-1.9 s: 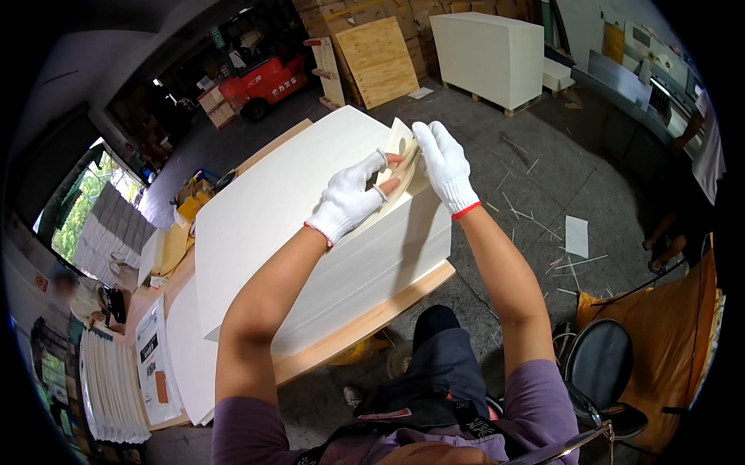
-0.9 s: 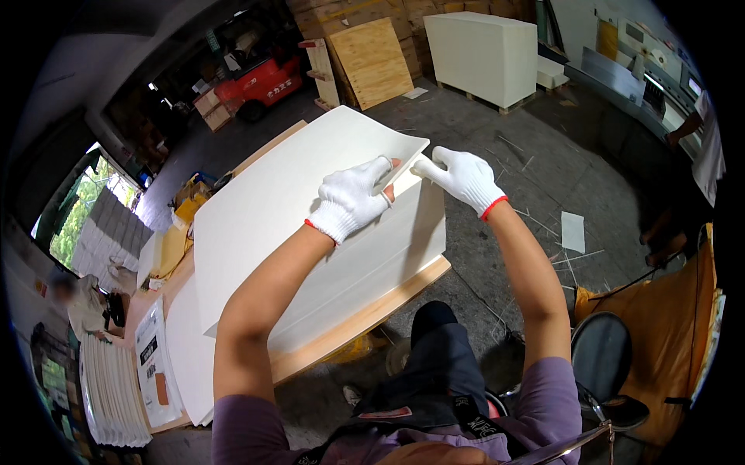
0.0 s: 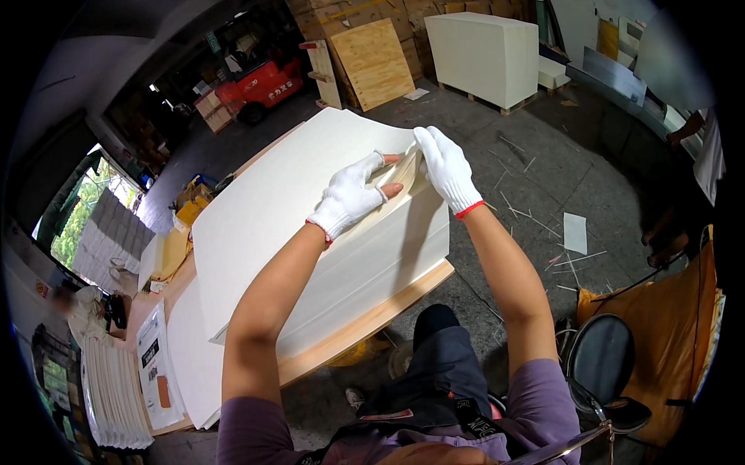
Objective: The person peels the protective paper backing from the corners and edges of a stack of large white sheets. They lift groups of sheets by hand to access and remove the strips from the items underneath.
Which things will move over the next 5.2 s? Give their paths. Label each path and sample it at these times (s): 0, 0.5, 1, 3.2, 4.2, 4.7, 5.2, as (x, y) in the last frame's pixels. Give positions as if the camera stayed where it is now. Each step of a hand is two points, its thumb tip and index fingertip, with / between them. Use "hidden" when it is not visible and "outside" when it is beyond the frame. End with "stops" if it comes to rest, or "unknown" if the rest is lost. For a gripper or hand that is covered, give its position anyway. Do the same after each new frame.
right hand: (419, 129)/(423, 151) (419, 131)/(425, 149) (420, 130)/(423, 148) (417, 166)/(439, 166) (421, 137)/(424, 151) stops

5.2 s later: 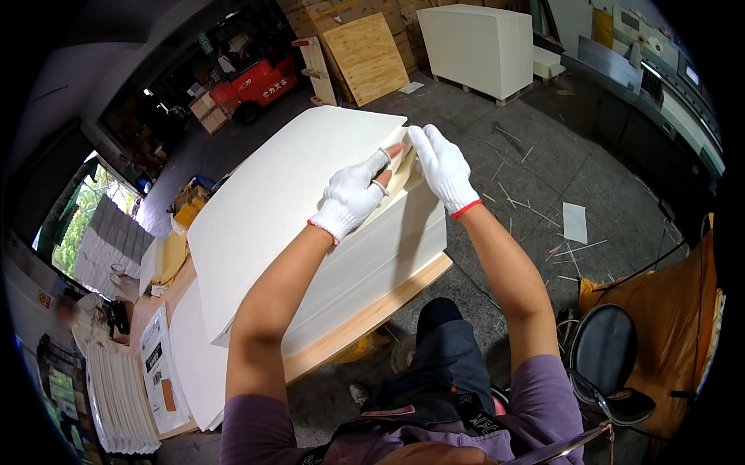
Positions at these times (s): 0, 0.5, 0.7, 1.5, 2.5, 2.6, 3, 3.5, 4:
first bundle of large white sheets: (287, 203) (285, 205) (287, 207) (294, 240) (168, 346) (162, 351) (206, 353) (202, 355) (195, 351)
left hand: (390, 179)/(397, 158) (393, 182)/(406, 155) (390, 182)/(393, 144) (309, 315)/(307, 298) (176, 431)/(174, 408) (176, 421)/(172, 402) (221, 393)/(220, 391) (209, 410)/(206, 409) (320, 239)/(320, 212)
right hand: (415, 131)/(415, 141) (418, 130)/(424, 137) (425, 130)/(421, 129) (389, 221)/(384, 215) (224, 368)/(204, 352) (196, 388)/(194, 366) (235, 357)/(240, 348) (245, 370)/(251, 370) (409, 183)/(407, 189)

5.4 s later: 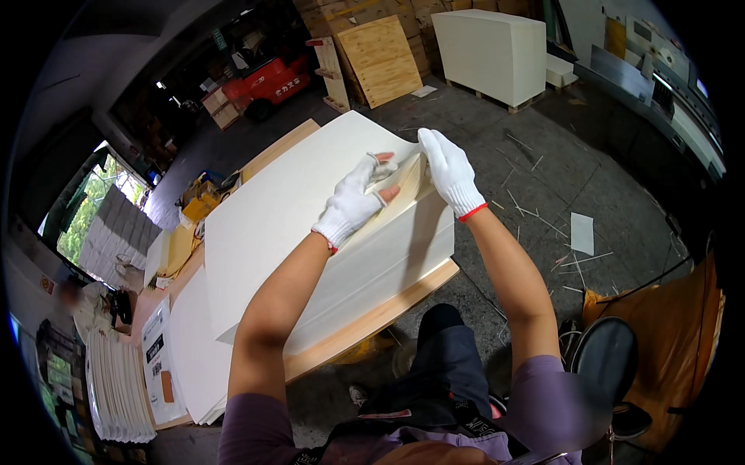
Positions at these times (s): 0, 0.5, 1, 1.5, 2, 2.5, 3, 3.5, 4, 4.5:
left hand: (396, 190)/(392, 161) (398, 190)/(392, 172) (389, 185)/(396, 172) (395, 189)/(398, 171) (401, 199)/(406, 165) (397, 176)/(398, 159) (406, 192)/(402, 169) (402, 190)/(400, 172) (394, 181)/(402, 165) (400, 182)/(407, 166)
right hand: (425, 132)/(423, 145) (423, 135)/(423, 147) (422, 134)/(425, 151) (421, 135)/(426, 152) (439, 142)/(449, 155) (419, 168)/(442, 162) (424, 139)/(428, 160) stops

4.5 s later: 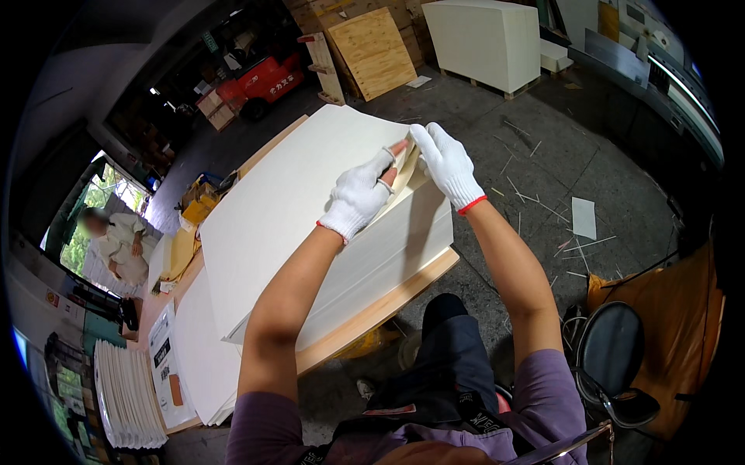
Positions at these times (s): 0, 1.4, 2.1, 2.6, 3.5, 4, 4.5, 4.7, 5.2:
left hand: (395, 172)/(401, 155) (400, 189)/(404, 166) (400, 181)/(399, 160) (397, 177)/(395, 158) (403, 182)/(410, 165) (396, 175)/(411, 167) (407, 186)/(409, 165) (407, 188)/(416, 164) (391, 200)/(394, 160)
right hand: (416, 127)/(423, 148) (426, 165)/(443, 165) (418, 134)/(423, 149) (421, 136)/(422, 146) (421, 138)/(422, 145) (424, 154)/(434, 152) (424, 142)/(433, 163) (428, 141)/(437, 159) (400, 153)/(390, 161)

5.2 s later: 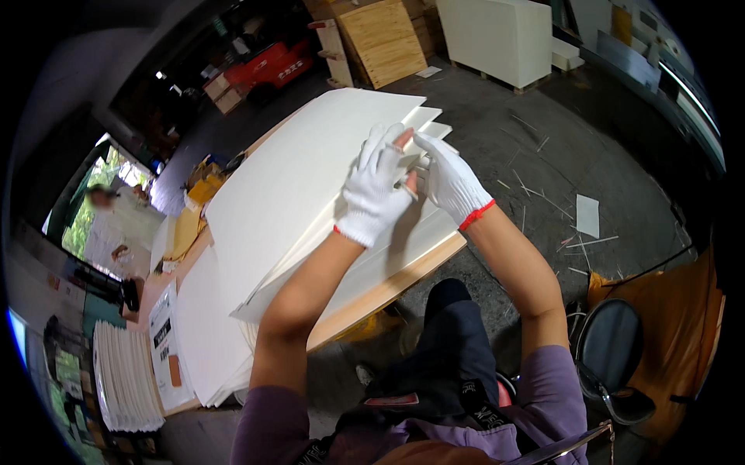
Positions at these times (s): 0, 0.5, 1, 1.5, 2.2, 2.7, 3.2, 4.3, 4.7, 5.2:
second bundle of large white sheets: (305, 186) (300, 186) (340, 274) (215, 301) (211, 325) stops
left hand: (408, 178)/(413, 139) (325, 282)/(326, 267) (279, 308)/(297, 297) (198, 388)/(199, 371) (225, 369)/(226, 365) (218, 368)/(200, 363) (377, 170)/(378, 156) (409, 170)/(405, 145) (410, 171)/(407, 154) (403, 163)/(404, 148)
right hand: (418, 134)/(406, 142) (339, 200)/(339, 203) (488, 262)/(479, 251) (282, 261)/(281, 247) (239, 328)/(250, 330) (334, 337)/(337, 346) (446, 140)/(469, 147) (435, 114)/(439, 138) stops

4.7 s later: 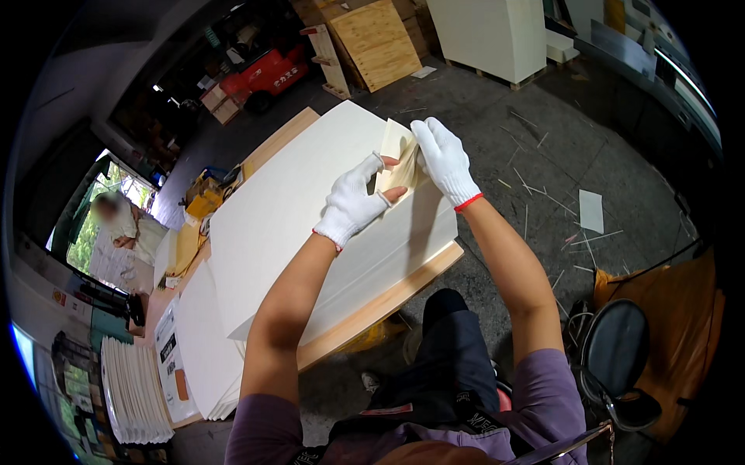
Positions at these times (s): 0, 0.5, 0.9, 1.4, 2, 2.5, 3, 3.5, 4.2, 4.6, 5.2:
left hand: (395, 185)/(391, 166) (386, 176)/(388, 160) (399, 184)/(390, 163) (386, 180)/(391, 164) (394, 183)/(396, 154) (394, 175)/(394, 151) (397, 174)/(397, 149) (405, 184)/(399, 162) stops
right hand: (416, 122)/(422, 146) (415, 124)/(423, 147) (416, 124)/(422, 146) (415, 126)/(421, 145) (423, 166)/(448, 167) (416, 128)/(422, 148) (420, 129)/(423, 147) (421, 131)/(423, 144) (420, 133)/(422, 140) (419, 130)/(423, 143) (425, 163)/(448, 168)

